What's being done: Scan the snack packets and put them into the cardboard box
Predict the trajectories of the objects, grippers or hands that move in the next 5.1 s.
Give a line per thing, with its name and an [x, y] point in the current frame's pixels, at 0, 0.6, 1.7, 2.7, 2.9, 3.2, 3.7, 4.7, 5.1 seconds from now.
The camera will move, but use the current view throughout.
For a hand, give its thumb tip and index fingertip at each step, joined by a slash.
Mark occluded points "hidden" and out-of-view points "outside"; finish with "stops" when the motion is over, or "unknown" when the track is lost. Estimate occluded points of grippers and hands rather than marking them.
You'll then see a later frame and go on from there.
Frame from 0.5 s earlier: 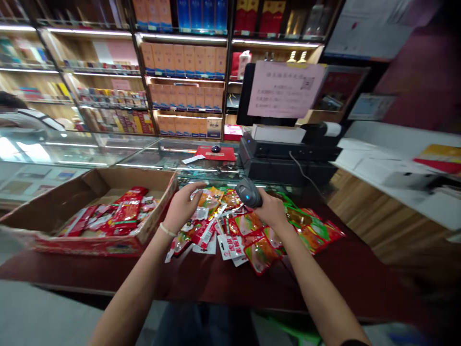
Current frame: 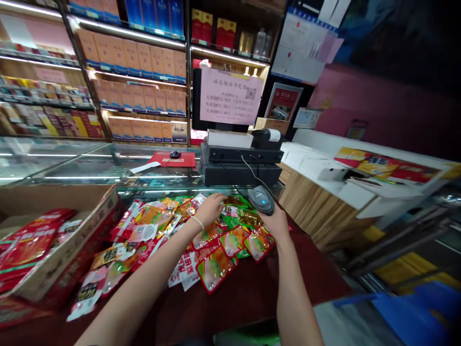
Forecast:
black handheld barcode scanner: [261, 200] [260, 203] [189, 224] [187, 214] [195, 210] [206, 204] [266, 196] [256, 195] [204, 209]
green snack packet: [236, 204] [236, 206] [157, 216] [71, 230] stops
green snack packet: [249, 219] [249, 219] [249, 219] [249, 219] [249, 219] [249, 219] [248, 214] [207, 205] [143, 211]
left hand: [224, 205]/[228, 198] [231, 206]/[235, 201] [142, 222]/[151, 217] [11, 226]/[13, 214] [51, 217]/[60, 206] [148, 205]/[154, 197] [243, 219]/[246, 211] [204, 207]/[200, 205] [146, 210]/[161, 209]
right hand: [258, 210]/[262, 200] [257, 213]/[261, 203] [191, 238]/[192, 219] [184, 227]/[190, 210] unknown

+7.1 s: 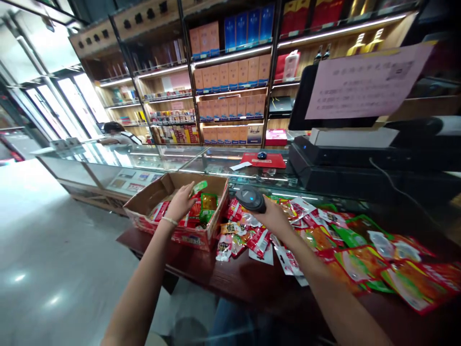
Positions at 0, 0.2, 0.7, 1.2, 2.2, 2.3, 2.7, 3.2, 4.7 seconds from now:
black handheld barcode scanner: [251, 200] [246, 200] [328, 229] outside [435, 261] [415, 247] [318, 203] [296, 224] [336, 221]
green snack packet: [197, 189] [191, 195] [176, 211] stops
red-edged orange snack packet: [414, 285] [414, 285] [414, 285] [426, 286] [333, 227] [307, 216] [261, 201] hidden [203, 204]
left hand: [197, 197]/[198, 183] [198, 200]/[200, 191] [274, 215]/[278, 208] [411, 296]/[434, 283] [333, 233]/[327, 235] [310, 220]/[306, 223] [262, 204]/[258, 202] unknown
right hand: [251, 212]/[253, 199] [247, 214]/[249, 202] [324, 243]/[327, 228] outside [425, 274]/[431, 260] [404, 259]/[411, 247] [318, 217]/[326, 206] [299, 236]/[300, 219] [336, 234]/[340, 220]

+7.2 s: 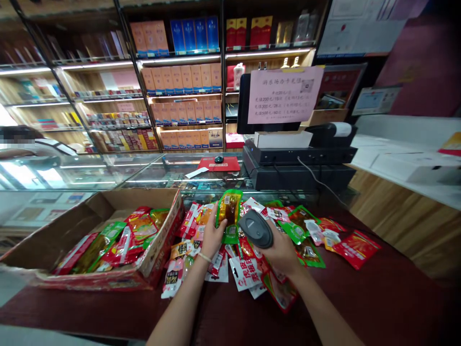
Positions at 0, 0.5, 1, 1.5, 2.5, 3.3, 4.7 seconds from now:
black handheld barcode scanner: [256, 229] [255, 216] [234, 216] [293, 241] [314, 233] [253, 231] [229, 220]
green snack packet: [228, 215] [198, 184] [113, 246] stops
red-edged orange snack packet: hidden hidden hidden hidden [252, 220] [219, 216] [89, 243]
left hand: [226, 219]/[221, 204] [189, 205]/[185, 183] [136, 218]/[138, 202] [238, 247]/[240, 231] [253, 224]/[250, 232] [222, 221]/[219, 217] [134, 221]/[138, 210]
right hand: [257, 242]/[256, 222] [254, 231]/[255, 213] [234, 230]/[237, 212] [291, 259]/[293, 239] [310, 247]/[312, 230] [256, 245]/[254, 223] [229, 235]/[232, 215]

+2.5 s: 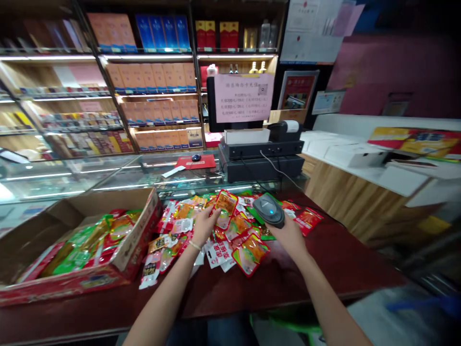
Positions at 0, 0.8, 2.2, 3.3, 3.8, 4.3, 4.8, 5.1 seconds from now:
black handheld barcode scanner: [269, 210] [222, 217] [200, 209] [271, 220] [241, 203] [224, 212] [224, 214] [218, 221]
red-edged orange snack packet: [224, 209] [196, 210] [53, 252] stops
red-edged orange snack packet: [250, 254] [250, 254] hidden [249, 255] [189, 206] [189, 210] [188, 214] [191, 216]
left hand: [221, 210]/[220, 218] [196, 212]/[194, 210] [104, 220]/[108, 209] [249, 252]/[243, 243] [187, 211]/[188, 210] unknown
right hand: [265, 222]/[268, 209] [225, 227]/[224, 210] [200, 221]/[203, 204] [269, 232]/[274, 222] [238, 214]/[242, 203] [225, 224]/[227, 208] [224, 225]/[226, 210] [220, 231]/[221, 214]

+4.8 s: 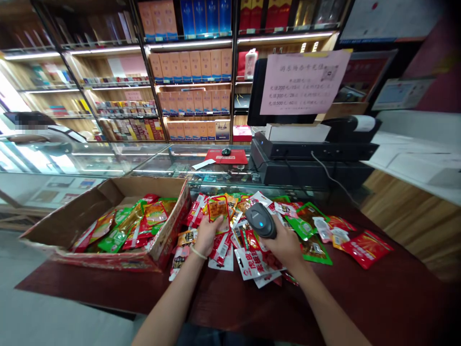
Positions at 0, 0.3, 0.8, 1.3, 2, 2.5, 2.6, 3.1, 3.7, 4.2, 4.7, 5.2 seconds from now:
black handheld barcode scanner: [261, 221] [255, 228] [256, 224] [248, 213] [262, 205] [307, 205] [308, 205] [303, 209] [300, 208] [302, 209] [279, 220] [272, 224]
red-edged orange snack packet: [218, 212] [221, 215] [221, 213] [149, 188] [156, 213] stops
red-edged orange snack packet: hidden hidden hidden hidden hidden hidden hidden hidden [247, 205] [240, 189] [230, 209] [233, 211]
left hand: [224, 216]/[224, 213] [227, 218]/[226, 215] [224, 217]/[222, 209] [144, 203]/[148, 185] [201, 208]/[208, 198] [259, 213]/[260, 204] [262, 216]/[260, 204] [263, 201]/[266, 199] [250, 213]/[247, 201] [233, 187]/[231, 187] [234, 211]/[228, 200] [234, 215]/[234, 206]
right hand: [261, 234]/[264, 217] [256, 240]/[258, 220] [258, 237]/[260, 219] [247, 225]/[251, 207] [262, 217]/[265, 207] [305, 215]/[309, 205] [305, 216]/[311, 208] [302, 218]/[308, 208] [298, 218]/[305, 210] [299, 219]/[305, 210] [275, 231]/[278, 218] [272, 234]/[274, 220]

